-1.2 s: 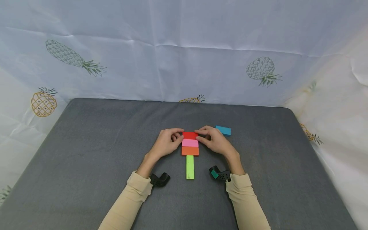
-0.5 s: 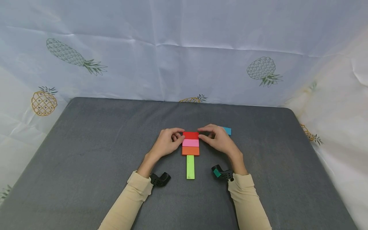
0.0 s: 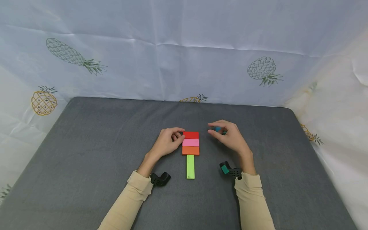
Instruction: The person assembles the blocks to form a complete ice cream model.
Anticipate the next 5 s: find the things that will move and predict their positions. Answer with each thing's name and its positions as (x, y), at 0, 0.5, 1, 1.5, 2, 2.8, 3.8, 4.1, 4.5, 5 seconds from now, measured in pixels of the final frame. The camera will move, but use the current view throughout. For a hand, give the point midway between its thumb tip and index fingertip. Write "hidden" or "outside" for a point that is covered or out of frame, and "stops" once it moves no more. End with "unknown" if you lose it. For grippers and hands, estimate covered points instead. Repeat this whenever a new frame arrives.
blue rectangular block: (220, 130) (220, 130) (220, 130) (223, 130) (223, 130) (224, 130) (214, 127) (210, 127) (205, 129) (200, 129)
right hand: (209, 130) (219, 129) (224, 129) (225, 131) (226, 132) (227, 132) (217, 129) (213, 129) (207, 130) (203, 130)

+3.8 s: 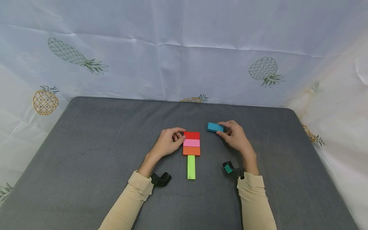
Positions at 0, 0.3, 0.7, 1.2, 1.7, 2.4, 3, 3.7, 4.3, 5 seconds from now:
blue rectangular block: (216, 128) (211, 128) (206, 129) (201, 129) (199, 129) (197, 129) (197, 129) (193, 129) stops
right hand: (218, 129) (214, 130) (208, 130) (204, 131) (202, 130) (200, 130) (204, 130) (200, 130) stops

